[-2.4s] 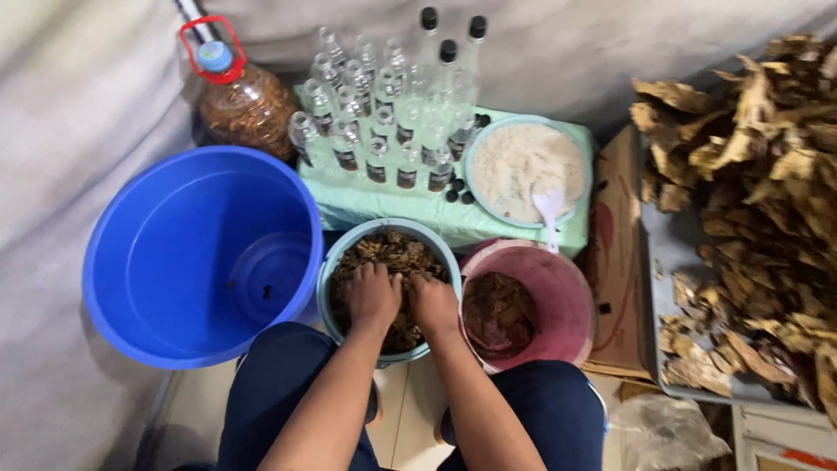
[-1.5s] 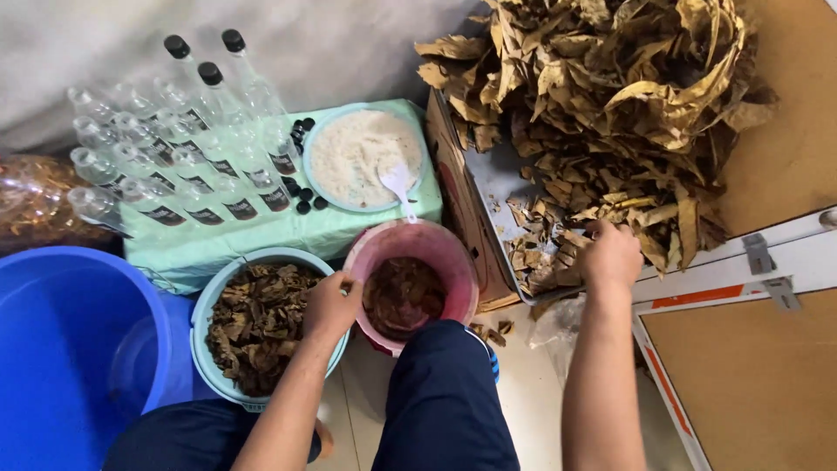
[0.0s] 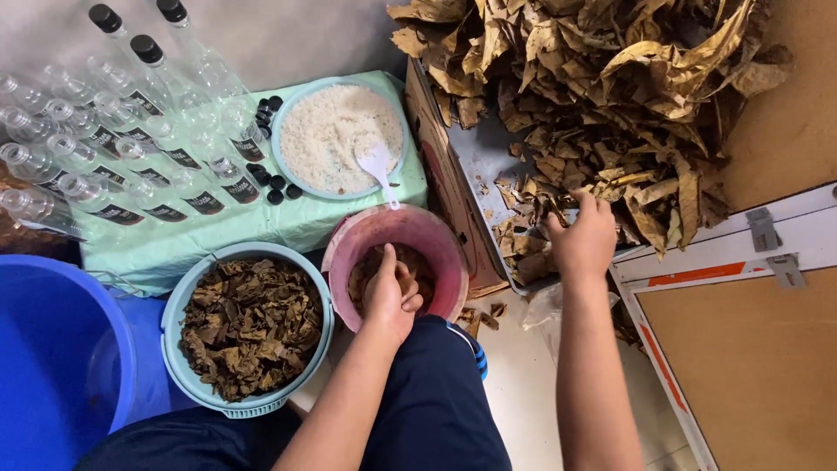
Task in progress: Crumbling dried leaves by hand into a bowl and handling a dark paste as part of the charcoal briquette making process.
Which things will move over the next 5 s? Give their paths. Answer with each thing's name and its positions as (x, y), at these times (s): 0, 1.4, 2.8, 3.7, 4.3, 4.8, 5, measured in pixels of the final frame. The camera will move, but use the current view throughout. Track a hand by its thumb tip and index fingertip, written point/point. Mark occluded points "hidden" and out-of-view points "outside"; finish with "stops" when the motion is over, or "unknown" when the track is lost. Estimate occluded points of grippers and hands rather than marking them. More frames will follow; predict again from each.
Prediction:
handful of dried leaf pieces: (404, 281) (423, 282) (417, 285) (290, 268) (186, 310) (213, 294) (214, 298)
left hand: (387, 245)/(403, 269) (413, 250)/(419, 268) (408, 253)/(414, 275) (276, 244)/(297, 253) (136, 274)/(175, 284) (219, 277)/(204, 250) (240, 293)/(218, 249)
right hand: (554, 219)/(567, 201) (589, 227)/(595, 220) (573, 228)/(568, 218) (286, 289)/(280, 277) (192, 320)/(173, 322) (199, 304)/(188, 271) (204, 307)/(184, 277)

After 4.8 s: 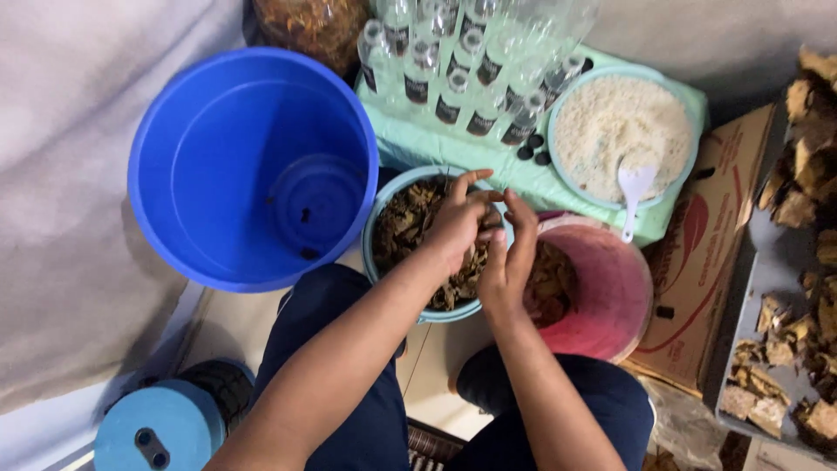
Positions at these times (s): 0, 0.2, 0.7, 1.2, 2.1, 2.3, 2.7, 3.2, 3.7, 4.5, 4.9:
handful of dried leaf pieces: (488, 220) (477, 220) (476, 228) (491, 237) (481, 228) (481, 229) (476, 232) (469, 233) (447, 242) hidden hidden
left hand: (488, 204)/(487, 170) (484, 227)/(494, 176) (477, 229)/(481, 192) (477, 225)/(471, 204) (462, 206)/(481, 210) (458, 212)/(488, 219) (472, 208)/(494, 221) (467, 212)/(480, 231) (437, 207)/(428, 214) (478, 230)/(473, 224) (535, 281)/(546, 276)
right hand: (502, 231)/(505, 193) (489, 231)/(484, 192) (490, 222)/(483, 192) (498, 219)/(489, 192) (491, 235)/(518, 192) (486, 239)/(521, 190) (480, 223)/(493, 185) (486, 217)/(501, 184) (472, 229)/(466, 206) (736, 288)/(742, 274) outside

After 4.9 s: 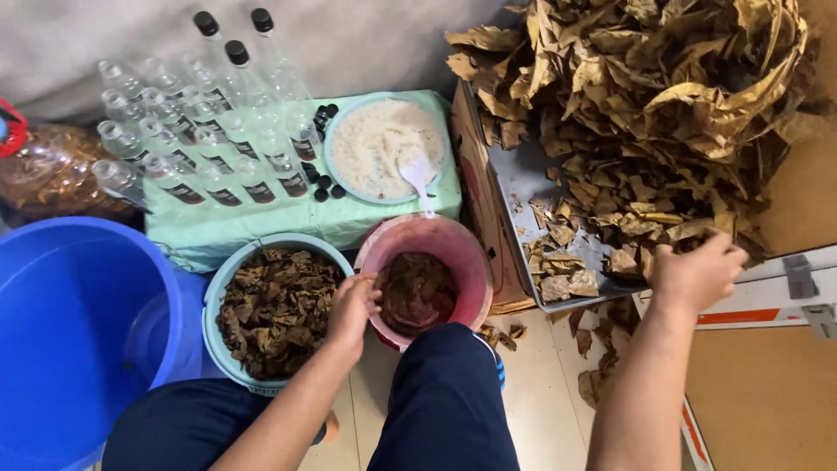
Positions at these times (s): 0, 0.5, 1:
small bunch of dried tan leaves: (710, 235) (707, 234) (672, 211)
left hand: (364, 286)/(375, 276) (411, 294)/(424, 286) (417, 292)/(429, 284)
right hand: (664, 244)/(707, 240) (683, 228)/(713, 237) (658, 228)/(680, 213)

